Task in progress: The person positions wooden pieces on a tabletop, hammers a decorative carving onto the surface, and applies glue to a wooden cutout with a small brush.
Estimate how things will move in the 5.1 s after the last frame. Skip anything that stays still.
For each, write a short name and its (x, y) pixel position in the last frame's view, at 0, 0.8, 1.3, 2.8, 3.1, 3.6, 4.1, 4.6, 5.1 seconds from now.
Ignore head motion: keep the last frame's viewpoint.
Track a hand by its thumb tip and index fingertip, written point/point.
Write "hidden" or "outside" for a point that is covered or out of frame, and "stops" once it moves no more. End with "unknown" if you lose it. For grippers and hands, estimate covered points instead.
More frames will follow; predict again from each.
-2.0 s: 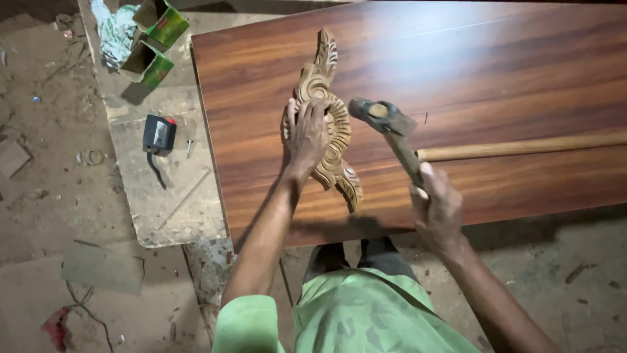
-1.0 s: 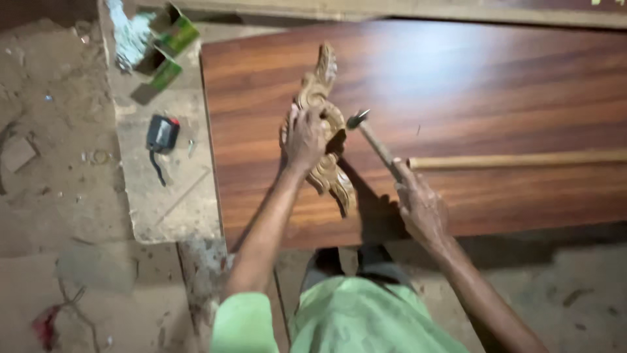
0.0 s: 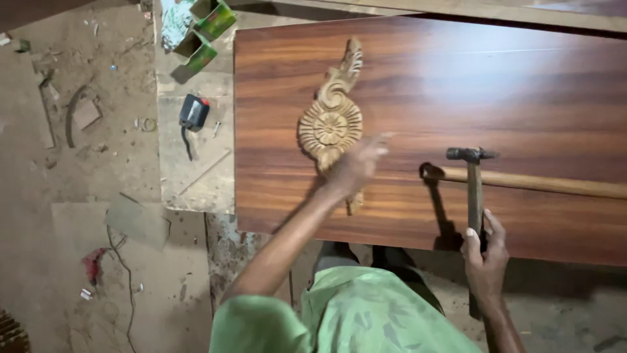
hammer with wooden handle: (474, 201) (404, 200) (404, 200) (353, 164) (349, 158) (350, 159) (349, 159) (348, 156) (459, 153)
carved wooden ornament: (330, 127) (330, 127) (330, 127) (333, 128) (337, 129) (332, 127) (333, 128) (333, 128) (345, 131)
left hand: (371, 156)/(386, 142) (320, 126)/(322, 120) (304, 114)/(306, 109) (318, 130)/(319, 125) (311, 136)/(318, 124) (325, 142)/(306, 104) (325, 142)/(306, 104) (321, 141)/(306, 105) (372, 79)/(354, 58)
right hand: (470, 233)/(486, 212) (397, 226)/(413, 207) (398, 226)/(413, 207) (363, 196)/(364, 169) (363, 189)/(361, 163) (358, 194)/(359, 166) (358, 191)/(359, 171) (365, 190)/(362, 164) (455, 154)/(459, 148)

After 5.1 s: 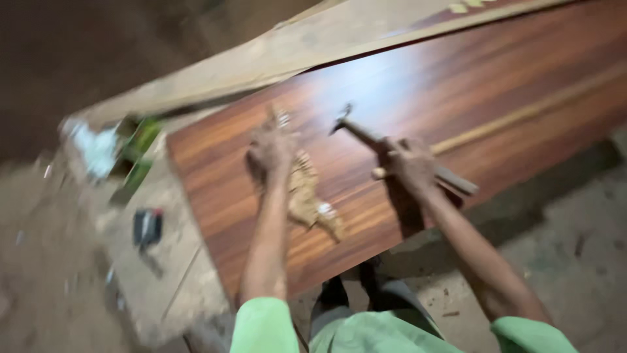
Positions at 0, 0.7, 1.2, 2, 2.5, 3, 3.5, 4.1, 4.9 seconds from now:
hammer with wooden handle: (390, 150) (414, 164) (414, 164) (414, 164) (414, 164) (414, 164) hidden hidden hidden
carved wooden ornament: (294, 175) (588, 172) (614, 90) (608, 80) (624, 57) outside (605, 57) (605, 61) (615, 56)
left hand: (294, 126)/(270, 117) outside (619, 99)/(584, 86) outside/(601, 85) outside/(620, 57) outside/(616, 37) (625, 58)/(590, 50) (626, 61)/(589, 54) outside/(601, 47)
right hand: (388, 151)/(388, 146) (619, 181)/(612, 167) outside outside outside outside outside outside outside

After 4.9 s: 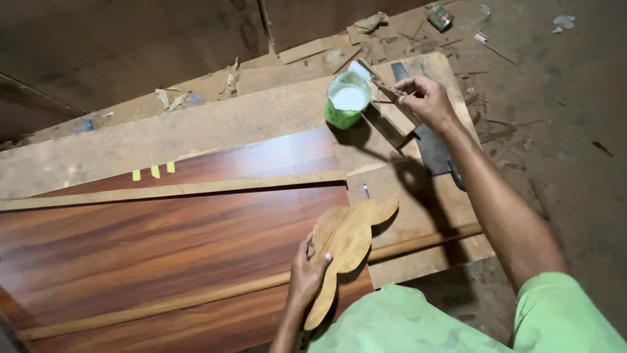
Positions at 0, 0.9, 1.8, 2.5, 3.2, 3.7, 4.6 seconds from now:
carved wooden ornament: (342, 238) (370, 236) (366, 240) (364, 241) (365, 243) (367, 243) (368, 238)
small glue brush: (384, 86) (435, 219) (443, 202) (443, 190) (445, 201) (443, 186) (432, 212)
left hand: (328, 254)/(313, 231) (364, 258)/(341, 240) (360, 264)/(337, 249) (359, 266)/(337, 250) (360, 266)/(339, 249) (362, 265)/(340, 249) (361, 260)/(342, 245)
right hand: (399, 100)/(396, 88) (429, 230)/(419, 218) (433, 207)/(427, 199) (431, 197)/(426, 185) (436, 207)/(429, 198) (435, 190)/(430, 184) (432, 217)/(422, 205)

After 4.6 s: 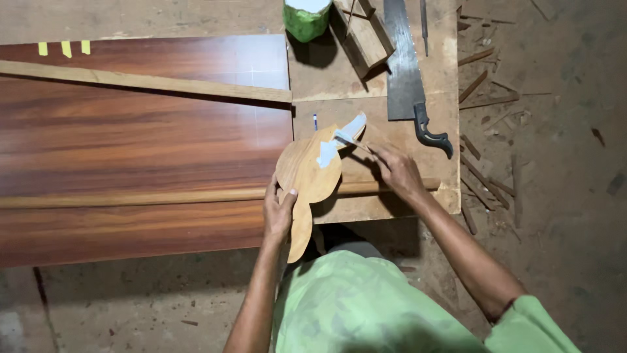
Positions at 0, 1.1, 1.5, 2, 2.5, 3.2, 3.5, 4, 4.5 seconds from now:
carved wooden ornament: (309, 170) (309, 167) (308, 165) (308, 164) (314, 162) (317, 160) (318, 157) stops
small glue brush: (361, 146) (355, 160) (346, 183) (356, 179) (332, 205) (332, 197) (331, 221) (331, 212) (331, 233)
left hand: (294, 191)/(281, 172) (292, 186)/(283, 167) (278, 177)/(281, 163) (278, 175)/(284, 161) (277, 173)/(287, 162) (274, 170)/(290, 156) (275, 168)/(288, 155) (281, 164)/(291, 152) (280, 164)/(290, 152)
right hand: (377, 159)/(370, 144) (381, 173)/(368, 160) (371, 197)/(357, 183) (378, 193)/(367, 179) (351, 219)/(341, 204) (357, 214)/(343, 196) (356, 236)/(341, 222) (349, 230)/(341, 213) (353, 247)/(338, 232)

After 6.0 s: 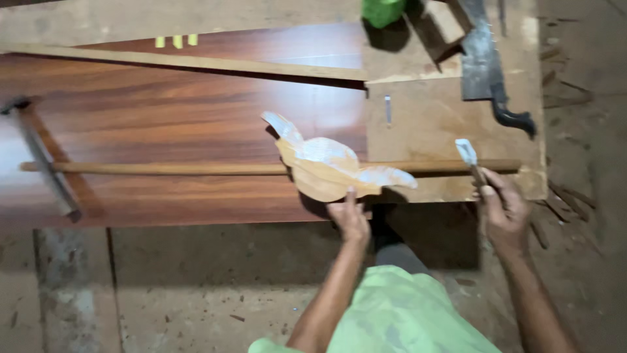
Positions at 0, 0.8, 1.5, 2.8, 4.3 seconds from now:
carved wooden ornament: (325, 169) (364, 156) (372, 153) (375, 157) (378, 160)
small glue brush: (475, 170) (440, 164) (440, 152) (414, 167) (404, 187)
left hand: (353, 188)/(335, 183) (298, 169)/(304, 137) (304, 171)/(305, 150) (307, 177)/(306, 156) (312, 184)/(313, 163)
right hand: (487, 187)/(481, 172) (452, 181)/(449, 165) (459, 177)/(450, 158) (431, 187)/(414, 168) (414, 201)/(405, 182)

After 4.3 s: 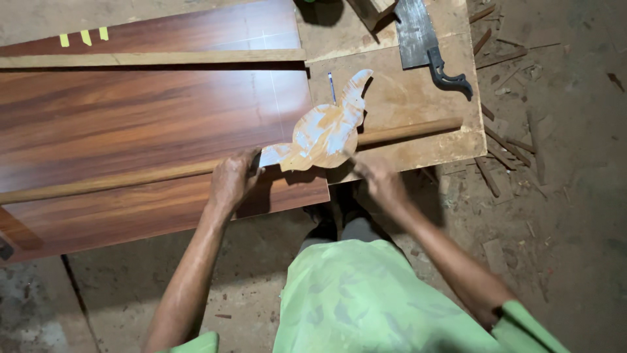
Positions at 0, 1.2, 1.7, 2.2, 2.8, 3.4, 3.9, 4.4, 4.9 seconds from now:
carved wooden ornament: (324, 136) (326, 138) (324, 139) (323, 139) (323, 139) (324, 140) (330, 140) (337, 143) (338, 144)
small glue brush: (353, 160) (338, 174) (353, 162) (375, 149) (353, 183) (359, 181) (364, 18) outside outside
left hand: (261, 170)/(258, 149) (264, 170)/(259, 147) (262, 170)/(257, 149) (260, 167)/(255, 148) (260, 169)/(256, 148) (261, 171)/(259, 152) (267, 176)/(258, 155) (280, 185)/(261, 160) (283, 186)/(269, 163)
right hand: (364, 172)/(354, 155) (361, 187)/(346, 167) (366, 180)/(359, 165) (393, 173)/(384, 157) (379, 197)/(364, 180) (377, 198)/(363, 178) (390, 43)/(381, 28) outside outside

